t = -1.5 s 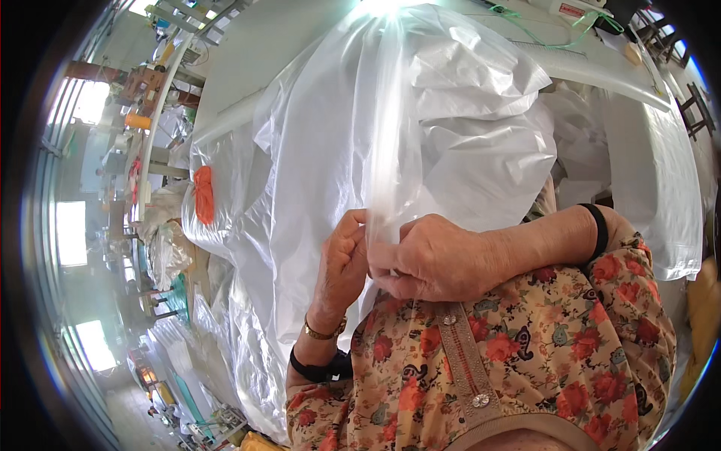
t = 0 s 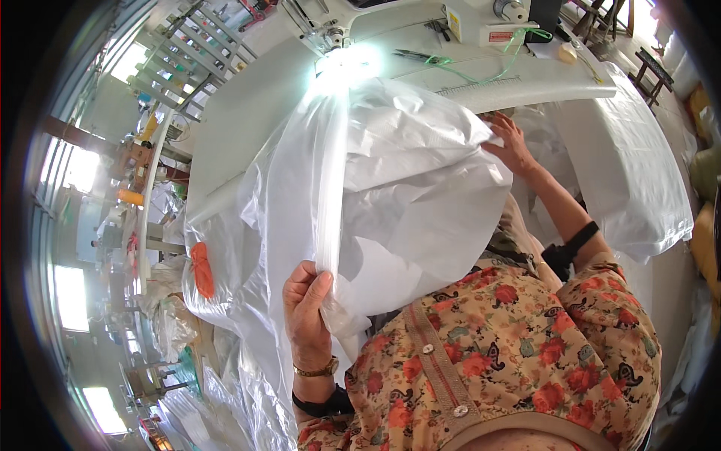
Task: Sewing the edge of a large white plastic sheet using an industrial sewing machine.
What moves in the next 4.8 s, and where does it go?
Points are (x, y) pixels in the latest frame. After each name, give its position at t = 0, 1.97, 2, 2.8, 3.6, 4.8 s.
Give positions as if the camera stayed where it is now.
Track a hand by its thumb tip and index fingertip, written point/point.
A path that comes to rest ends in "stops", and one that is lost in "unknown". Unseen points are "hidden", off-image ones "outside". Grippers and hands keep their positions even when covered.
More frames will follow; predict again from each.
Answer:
large white plastic sheet: (344, 192) (230, 206) (234, 205) (296, 241) (308, 220) (302, 196)
left hand: (323, 273)/(326, 276) (288, 273)/(283, 275) (292, 282)/(288, 282) (386, 286)/(385, 282) (417, 269)/(416, 267) (425, 211)/(420, 209)
right hand: (487, 147)/(486, 128) (314, 279)/(296, 260) (313, 279)/(295, 260) (347, 86)/(353, 84) (365, 120)/(366, 116) (377, 121)/(367, 95)

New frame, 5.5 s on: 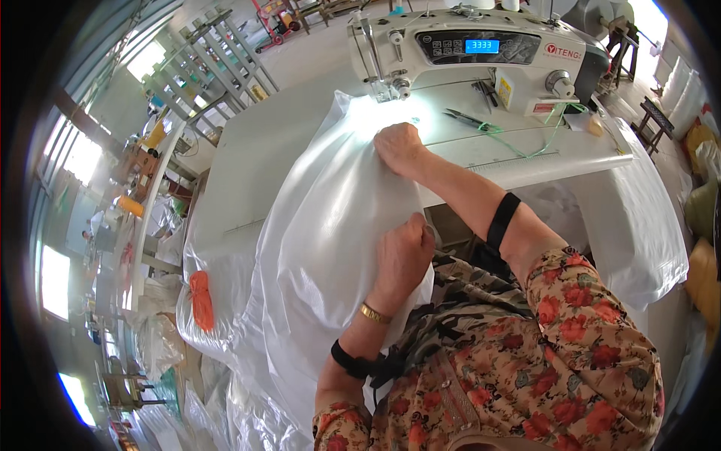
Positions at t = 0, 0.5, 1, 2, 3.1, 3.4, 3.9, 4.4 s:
large white plastic sheet: (327, 237) (325, 249) (327, 232) (336, 245) (342, 252) (357, 254) (356, 261) (365, 266)
left hand: (423, 231)/(420, 229) (437, 230)/(430, 226) (423, 215)/(416, 208) (316, 336)/(282, 336) (390, 325)/(378, 311) (343, 337)/(336, 333) (315, 351)/(316, 347) (402, 365)/(381, 357)
right hand: (395, 157)/(393, 153) (412, 170)/(411, 165) (403, 159)/(401, 158) (380, 247)/(368, 233) (434, 250)/(424, 244) (494, 309)/(496, 303) (524, 239)/(530, 237) (399, 409)/(401, 390)

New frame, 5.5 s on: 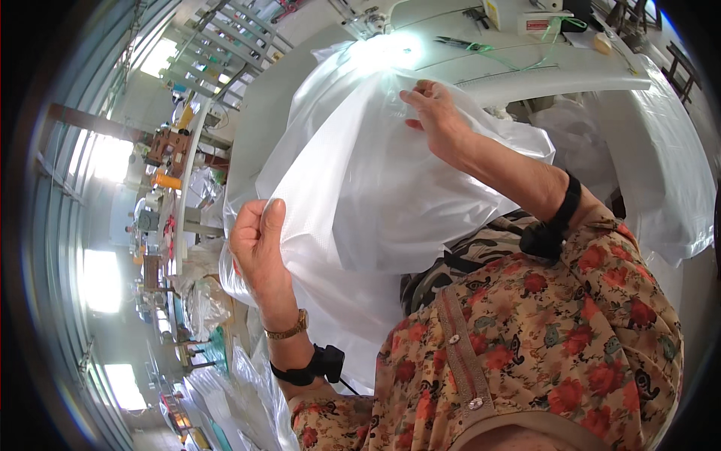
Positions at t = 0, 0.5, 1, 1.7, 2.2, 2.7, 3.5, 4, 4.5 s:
large white plastic sheet: (355, 186) (354, 187) (375, 196) (381, 191) (365, 200) (357, 217) (359, 205) (322, 175) (333, 194)
left hand: (276, 199)/(279, 214) (291, 201)/(290, 215) (413, 262)/(413, 265) (410, 263)/(409, 275) (402, 254)/(397, 266) (471, 248)/(474, 241) (419, 262)/(412, 278) (340, 252)/(335, 253) (417, 282)/(413, 283)
right hand: (401, 87)/(407, 88) (372, 165)/(381, 174) (428, 296)/(432, 284) (531, 147)/(538, 132) (514, 217)/(533, 208) (472, 259)/(495, 249) (441, 316)/(439, 300) (338, 241)/(323, 230) (414, 171)/(412, 175)

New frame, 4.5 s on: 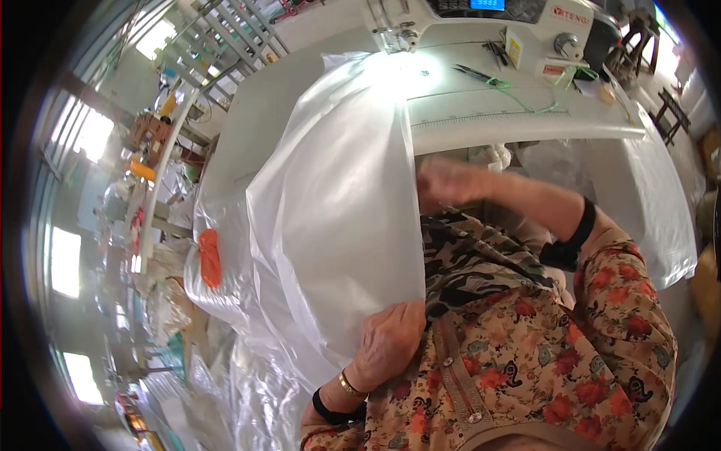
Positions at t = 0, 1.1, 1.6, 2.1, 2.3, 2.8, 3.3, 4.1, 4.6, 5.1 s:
large white plastic sheet: (338, 214) (349, 215) (350, 198) (341, 188) (345, 190) (348, 188) (344, 165) (344, 176) (348, 182) (361, 178)
left hand: (421, 313)/(417, 314) (472, 298)/(468, 295) (458, 278)/(454, 275) (439, 220)/(434, 224) (455, 216)/(450, 217) (466, 222)/(462, 222) (426, 185)/(422, 185) (430, 222)/(407, 207) (339, 305)/(332, 289) (359, 268)/(362, 245)
right hand: (419, 198)/(415, 202) (431, 142)/(428, 117) (421, 128)/(420, 124) (418, 107)/(415, 105) (425, 108)/(426, 105) (447, 167)/(443, 145) (420, 139)/(420, 136) (429, 119)/(436, 115) (472, 159)/(468, 155) (448, 197)/(438, 188)

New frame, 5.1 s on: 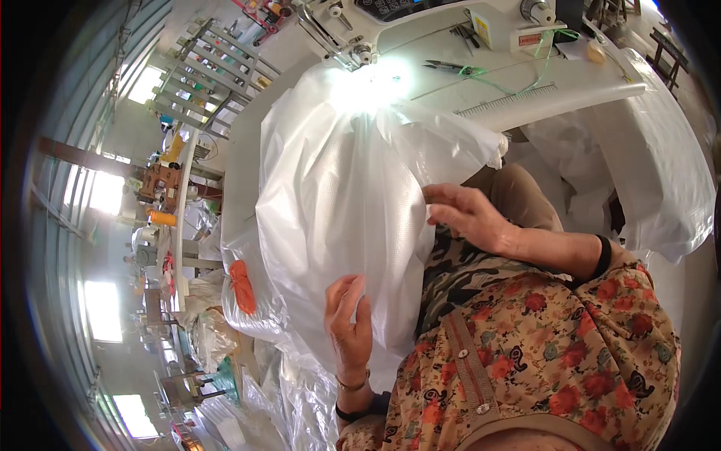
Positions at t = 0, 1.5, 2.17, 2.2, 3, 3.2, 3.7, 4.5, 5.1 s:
large white plastic sheet: (344, 209) (332, 227) (339, 215) (337, 215) (319, 236) (315, 242) (315, 248) (317, 212) (260, 213)
left hand: (359, 292)/(356, 271) (404, 238)/(399, 246) (397, 238)/(402, 249) (395, 238)/(401, 246) (411, 218)/(420, 204) (410, 221)/(417, 209) (388, 184)/(399, 186) (404, 213)/(398, 219) (396, 201)/(389, 207)
right hand: (432, 210)/(425, 198) (434, 266)/(449, 259) (466, 219)/(476, 227) (479, 183)/(491, 202) (407, 174)/(412, 168) (416, 190)/(409, 183) (410, 202)/(397, 194) (406, 201)/(406, 187) (354, 187)/(357, 159)

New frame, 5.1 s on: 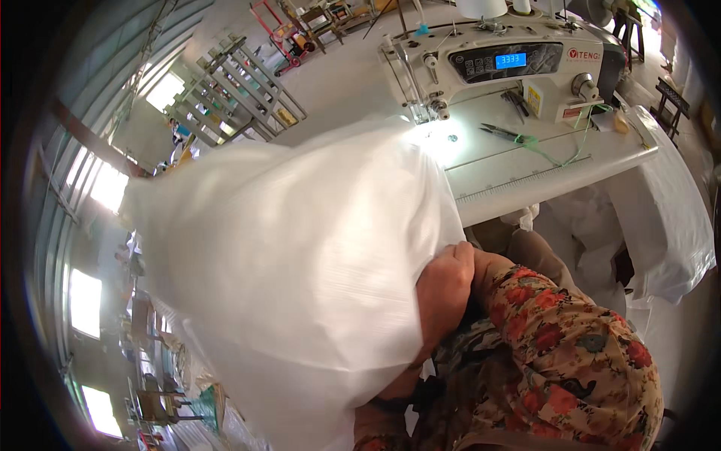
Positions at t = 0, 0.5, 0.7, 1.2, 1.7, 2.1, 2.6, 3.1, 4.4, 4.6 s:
large white plastic sheet: (304, 254) (331, 228) (332, 236) (354, 245) (372, 256) (389, 236) (387, 235) (385, 245) (359, 278) (360, 280)
left hand: (464, 259)/(458, 264) (394, 265)/(392, 269) (395, 263)/(390, 272) (466, 280)/(459, 284) (461, 279)/(456, 285) (450, 281)/(449, 282) (446, 279)/(445, 282) (449, 284)/(446, 284) (462, 276)/(457, 284) (469, 273)/(462, 283)
right hand: (399, 239)/(401, 210) (407, 261)/(406, 228) unknown

